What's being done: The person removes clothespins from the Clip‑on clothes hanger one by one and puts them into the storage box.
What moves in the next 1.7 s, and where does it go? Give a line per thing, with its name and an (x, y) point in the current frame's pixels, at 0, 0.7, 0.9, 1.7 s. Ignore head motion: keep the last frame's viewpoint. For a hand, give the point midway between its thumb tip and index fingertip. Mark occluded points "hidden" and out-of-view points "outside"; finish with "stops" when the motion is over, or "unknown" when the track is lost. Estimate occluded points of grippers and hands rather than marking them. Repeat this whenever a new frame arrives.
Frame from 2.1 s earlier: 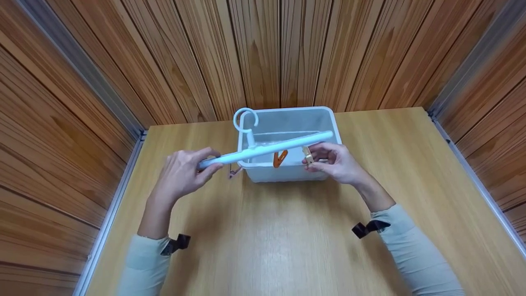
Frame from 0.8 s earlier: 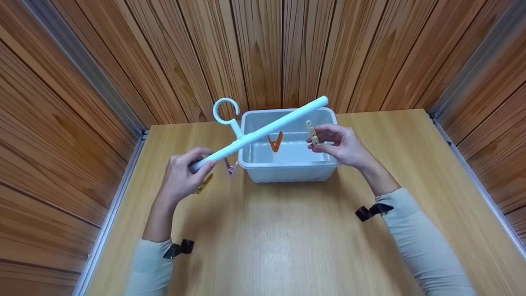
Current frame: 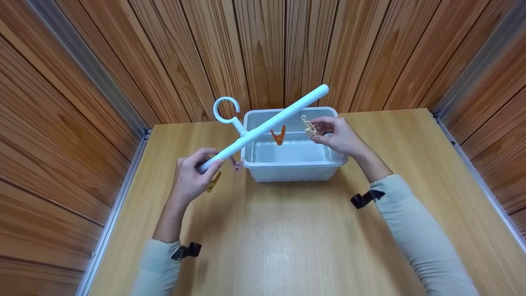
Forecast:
beige clothespin: (310, 127) (285, 156) stops

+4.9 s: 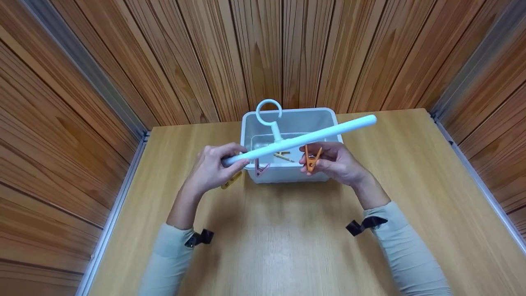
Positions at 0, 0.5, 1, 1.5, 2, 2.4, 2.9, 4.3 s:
orange clothespin: (311, 161) (315, 164) (311, 162) (305, 160) (304, 154) (303, 153) (302, 156) (306, 162)

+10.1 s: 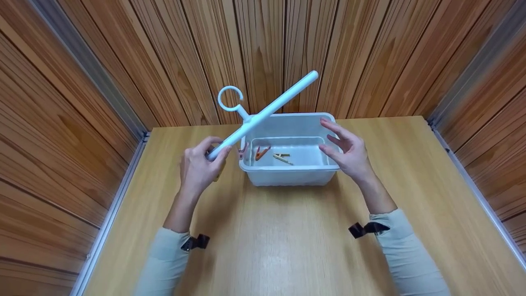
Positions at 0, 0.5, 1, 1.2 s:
light blue clip-on clothes hanger: (249, 124) (256, 128) (262, 134) (265, 139)
left hand: (231, 146) (234, 148) (238, 150) (240, 152)

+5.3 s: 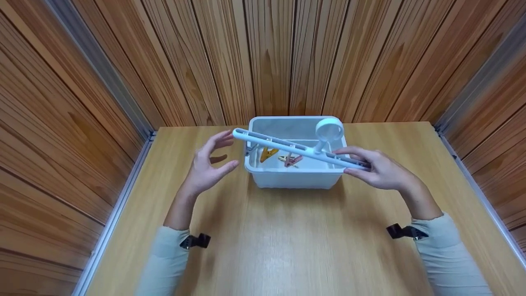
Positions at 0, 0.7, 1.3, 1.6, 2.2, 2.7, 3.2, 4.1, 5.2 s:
light blue clip-on clothes hanger: (316, 154) (315, 156) (313, 160) (313, 162) (313, 168) stops
gray clothespin: (251, 149) (247, 149) (245, 153) (244, 157) (245, 165) (245, 167) (243, 166) (240, 159) (245, 167)
left hand: (239, 147) (246, 149) (246, 153) (246, 155) (247, 164) (249, 165) (247, 167) (246, 162) (248, 165)
right hand: (344, 164) (341, 167) (339, 169) (338, 170) (339, 176) stops

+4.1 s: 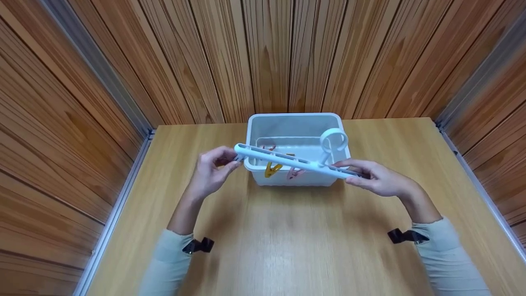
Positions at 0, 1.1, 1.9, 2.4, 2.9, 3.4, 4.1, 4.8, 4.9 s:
light blue clip-on clothes hanger: (319, 167) (316, 168) (316, 173) (316, 173) (317, 172) (319, 167) (320, 164) (326, 157) (327, 157)
gray clothespin: (239, 158) (245, 166) (245, 174) (246, 176) (248, 174) (252, 165) (241, 157) (243, 148) (244, 148)
left hand: (245, 161) (248, 164) (253, 180) (256, 178) (256, 176) (255, 168) (248, 160) (246, 156) (247, 155)
right hand: (344, 175) (343, 176) (344, 178) (342, 179) (344, 178) (346, 175) (347, 171) (352, 170) (354, 169)

